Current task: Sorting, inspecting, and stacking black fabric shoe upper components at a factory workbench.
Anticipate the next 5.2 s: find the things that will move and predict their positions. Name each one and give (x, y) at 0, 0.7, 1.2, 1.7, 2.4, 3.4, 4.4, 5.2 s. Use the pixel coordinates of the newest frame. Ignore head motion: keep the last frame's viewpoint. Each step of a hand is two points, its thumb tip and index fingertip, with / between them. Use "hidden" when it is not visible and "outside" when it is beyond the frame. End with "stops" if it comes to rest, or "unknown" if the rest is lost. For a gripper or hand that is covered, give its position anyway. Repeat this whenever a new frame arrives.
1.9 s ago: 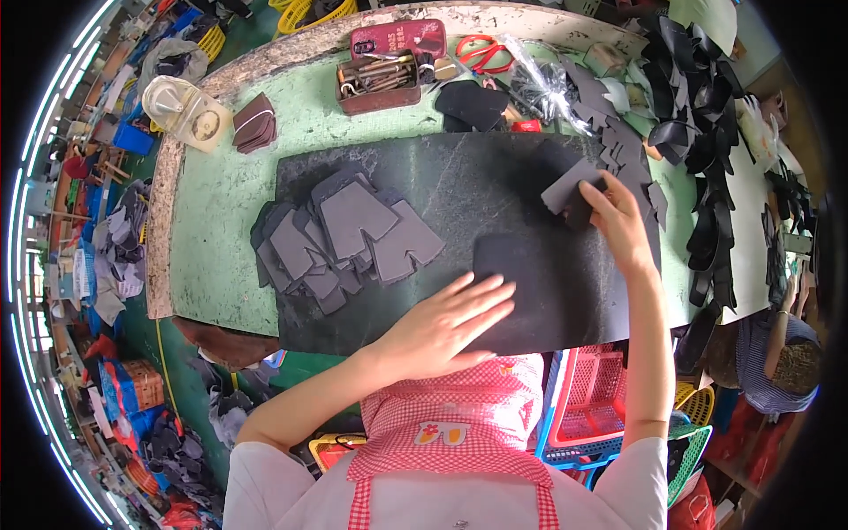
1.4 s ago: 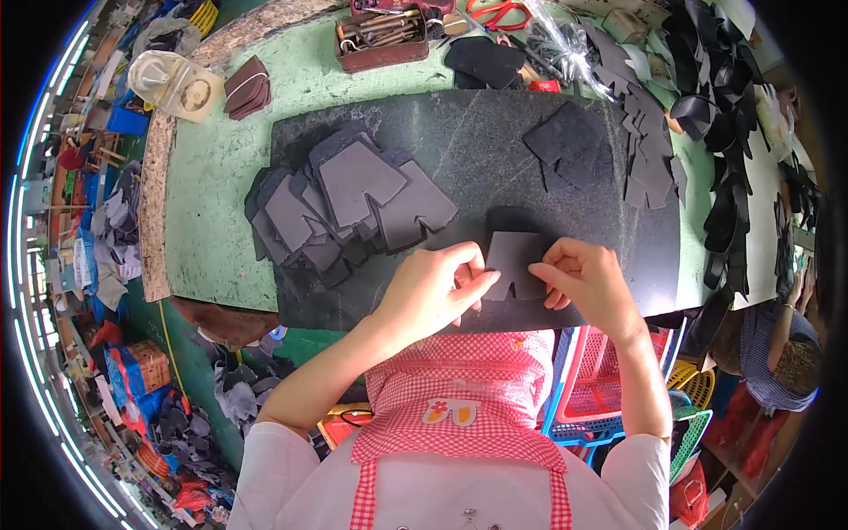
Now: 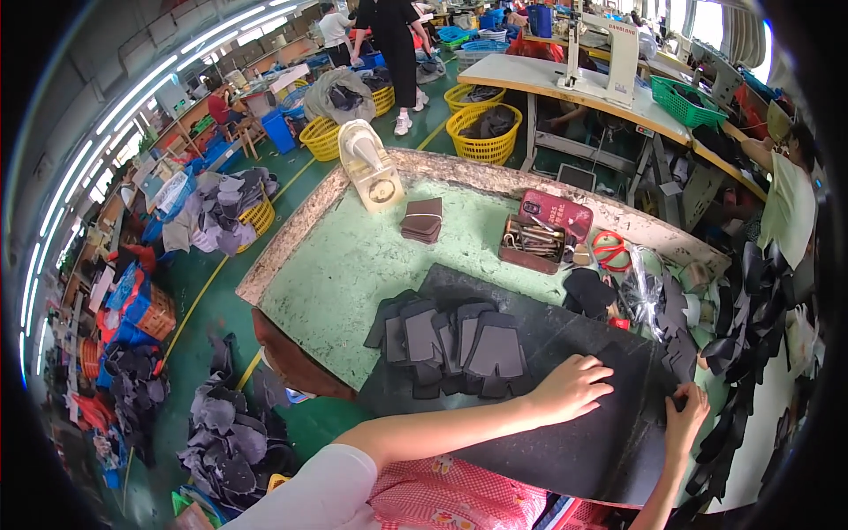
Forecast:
grey notched fabric piece: (677, 395) (622, 408) (560, 445) (546, 436) (493, 321) stops
grey notched fabric piece: hidden hidden (671, 415) (671, 415) (682, 422) (584, 439) (538, 339) (538, 339)
black fabric upper piece: (607, 368) (572, 423) (523, 318) (523, 318) (523, 318) (523, 318) (523, 318) hidden
black fabric upper piece: (588, 291) (588, 291) (588, 291) (588, 291) (588, 291) (588, 291) (594, 294) (599, 387)
left hand: (592, 405)/(607, 387) (543, 460)/(547, 451) (543, 431)/(530, 425) (532, 435)/(518, 432) (522, 488)/(557, 476) (559, 441)/(549, 434) (519, 489)/(549, 485) (559, 331)/(572, 313)
right hand: (673, 399)/(683, 393) (623, 401)/(628, 397) (565, 443)/(566, 445) (564, 441)/(565, 450) (686, 420)/(700, 413) (589, 443)/(588, 437) (600, 320)/(610, 307) (640, 360)/(649, 347)

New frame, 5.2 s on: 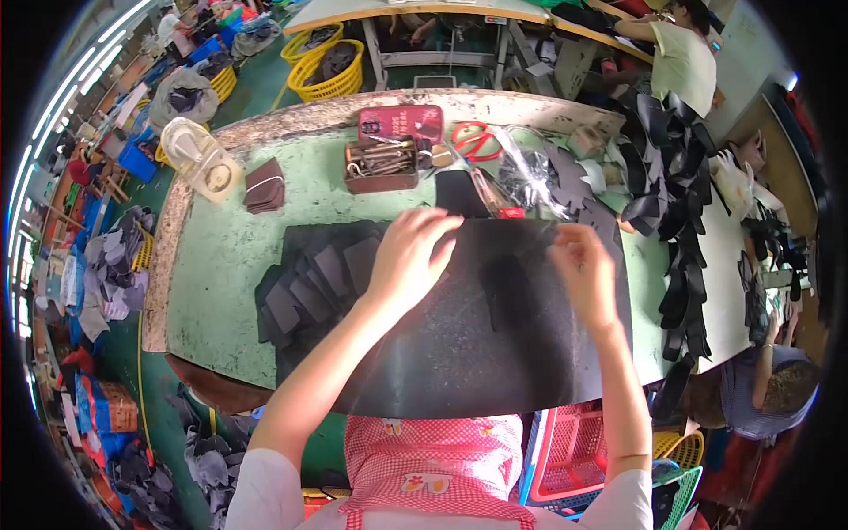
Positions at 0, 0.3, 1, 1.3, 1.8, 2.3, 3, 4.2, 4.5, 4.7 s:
grey notched fabric piece: hidden hidden (606, 264) (511, 342) (495, 348) (496, 360) (386, 276) stops
grey notched fabric piece: hidden hidden (601, 291) (601, 291) (601, 291) (601, 287) (580, 314) (536, 375) (513, 355) (461, 287)
black fabric upper piece: (510, 291) (510, 291) (510, 291) (510, 291) (510, 291) (510, 291) (510, 291) (535, 341) (509, 327) (459, 256)
black fabric upper piece: (461, 193) (474, 192) (512, 347) (498, 363) (498, 363) (506, 347) (399, 245) (399, 245) hidden hidden
left hand: (450, 245)/(456, 221) (477, 207)/(481, 182) (480, 348)/(496, 318) (495, 342)/(482, 343) (484, 348)/(469, 346) (487, 415)/(519, 386) (451, 353)/(455, 312) (533, 412)/(542, 351) (264, 298)/(261, 286) (281, 283)/(269, 279)
right hand: (557, 247)/(563, 230) (612, 260)/(625, 245) (615, 259)/(616, 250) (526, 347)/(526, 348) (513, 357)/(522, 367) (605, 293)/(624, 271) (595, 304)/(591, 299) (556, 359)/(566, 344) (533, 365)/(541, 336) (486, 297)/(489, 244)

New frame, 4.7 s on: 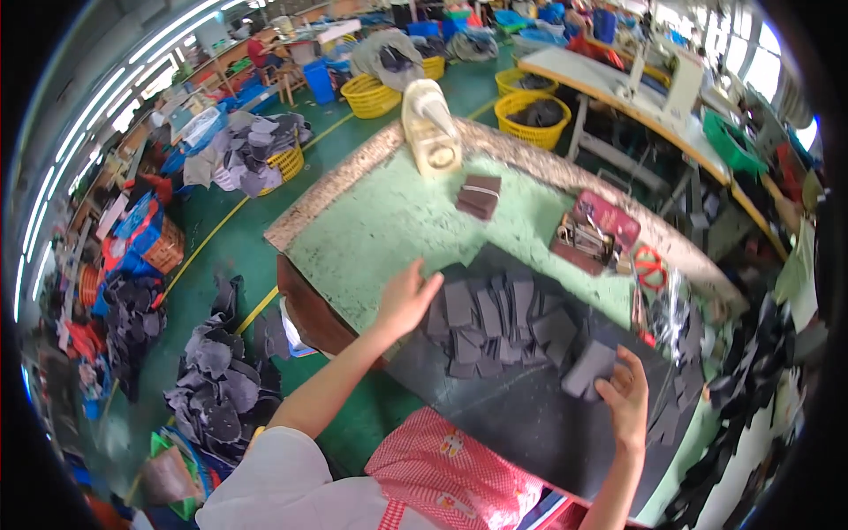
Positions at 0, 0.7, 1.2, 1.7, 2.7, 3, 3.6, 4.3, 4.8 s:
large pile of layered fabric uppers: (493, 318) (482, 327) (477, 335) (517, 351) (581, 368) (549, 371) (687, 450) (731, 472) (736, 471)
small stack of grey notched fabric pieces: hidden hidden hidden hidden hidden hidden (616, 386) (610, 401) (673, 447)
left hand: (437, 277)/(421, 265) (467, 317)/(465, 295) (465, 332)/(457, 302) (516, 358)/(513, 305) (574, 321)/(595, 283) (553, 296)/(571, 326) (631, 356)/(637, 354) (621, 375)/(637, 342) (690, 423)/(703, 402)
right hand: (596, 385)/(618, 347) (494, 354)/(526, 298) (482, 365)/(529, 308) (522, 387)/(556, 323) (559, 412)/(628, 353) (538, 415)/(609, 341) (683, 473)/(698, 449) (749, 468)/(735, 491) (695, 450)/(698, 436)

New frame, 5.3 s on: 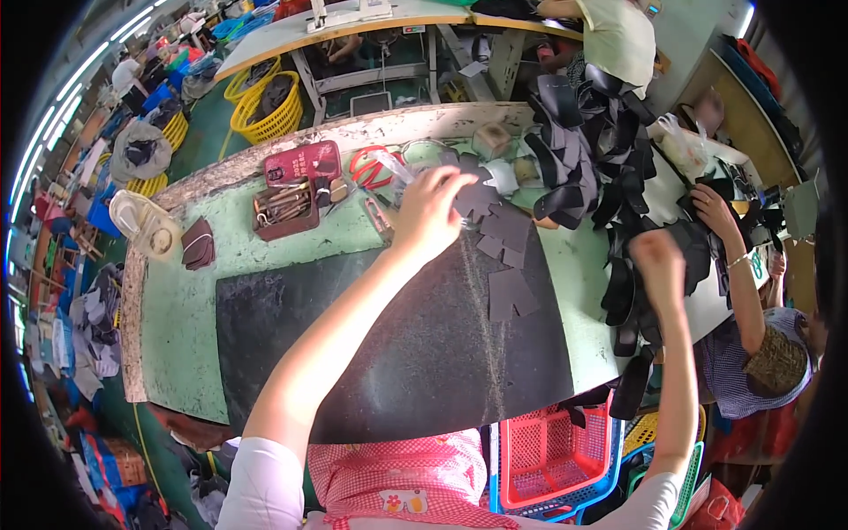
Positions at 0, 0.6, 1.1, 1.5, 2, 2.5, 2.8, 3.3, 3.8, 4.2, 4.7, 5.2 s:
small stack of grey notched fabric pieces: (474, 199) (372, 272) (376, 333) (358, 340) (389, 357) (371, 327) (378, 342) (380, 340) (382, 349) (379, 343) (381, 356) (395, 343)
grey notched fabric piece: hidden (526, 226) (429, 269) (429, 288) (387, 335) hidden hidden hidden hidden hidden hidden hidden
grey notched fabric piece: hidden hidden hidden (419, 259) (419, 259) (442, 257) (395, 323) (387, 314) (389, 329) (421, 324) (410, 338) (431, 321)
left hand: (449, 205)/(468, 180) (350, 261)/(360, 263) (374, 338)/(378, 310) (353, 322)/(360, 319) (375, 338)/(391, 308) (357, 327)/(366, 292) (357, 318)/(381, 305) (359, 320)/(379, 306) (359, 322)/(381, 311) (359, 321)/(375, 300) (372, 329)/(394, 325) (387, 340)/(393, 300)
right hand: (635, 248)/(638, 241) (535, 222)/(541, 204) (432, 284)/(439, 248) (446, 278)/(445, 267) (386, 340)/(387, 319) (445, 276)/(452, 246) (416, 339)/(400, 312) (413, 360)/(409, 338) (428, 348)/(405, 324) (439, 324)/(437, 315) (449, 347)/(425, 332) (459, 319)/(443, 307)

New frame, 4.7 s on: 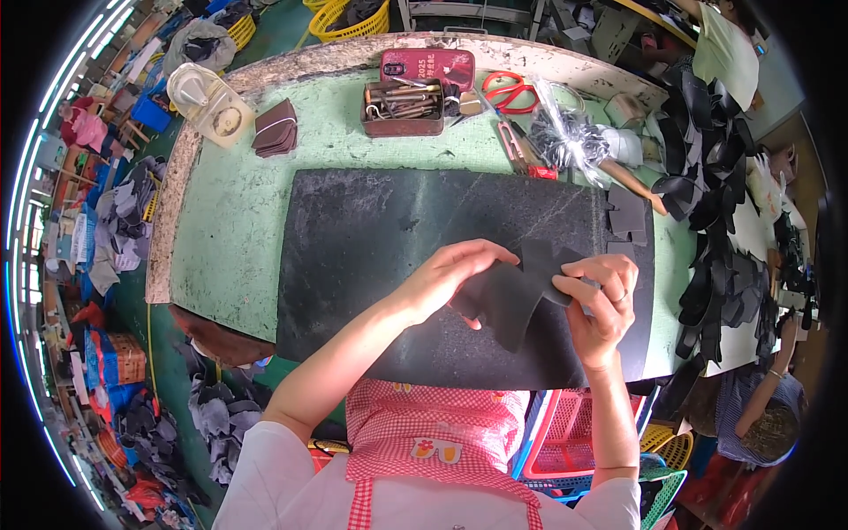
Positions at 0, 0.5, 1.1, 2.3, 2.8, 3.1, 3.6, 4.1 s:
small stack of grey notched fabric pieces: (493, 294) (513, 283) (517, 275) (510, 264) (543, 251) (573, 274) (470, 231) (519, 292)
grey notched fabric piece: (541, 281) (555, 268) hidden hidden hidden hidden hidden hidden
grey notched fabric piece: (623, 265) (623, 265) (623, 265) (632, 231) hidden hidden hidden hidden
left hand: (493, 261)/(513, 262) (505, 278)/(520, 236) (508, 270)/(521, 232) (498, 264)/(512, 226) (542, 263)/(529, 201) (542, 274)/(570, 230) (462, 246)/(458, 196) (497, 308)/(526, 248)
right hand: (567, 299)/(560, 278) (578, 273)/(570, 256) (628, 224)/(638, 227) (627, 228)/(640, 213) (547, 273)/(555, 242) (566, 288)/(583, 260) (517, 319)/(523, 303) (517, 310)/(521, 272)

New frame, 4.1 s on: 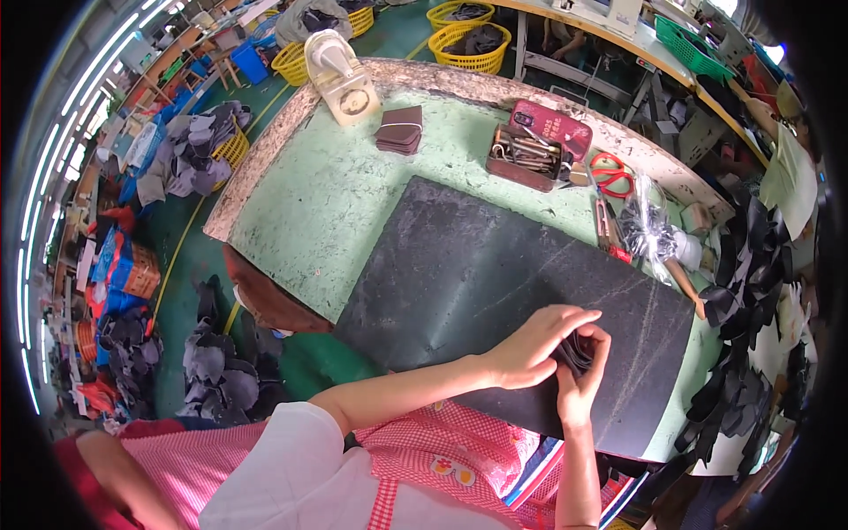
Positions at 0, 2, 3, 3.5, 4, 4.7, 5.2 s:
small stack of grey notched fabric pieces: (574, 350) (435, 243) (490, 254) (492, 268) (496, 284) (489, 306) (478, 316)
white rubber band: hidden (543, 125) (531, 203) (518, 259) (520, 274) (513, 302) (507, 321)
left hand: (550, 358)/(594, 313) (433, 245)/(443, 226) (483, 261)/(495, 239) (482, 273)/(496, 251) (484, 282)/(504, 262) (479, 299)/(497, 282) (472, 307)/(495, 289)
right hand: (564, 365)/(581, 333) (542, 121)/(545, 120) (500, 234)/(496, 225) (508, 249)/(497, 236) (517, 273)/(510, 253) (515, 289)/(517, 279) (518, 300)/(518, 301)

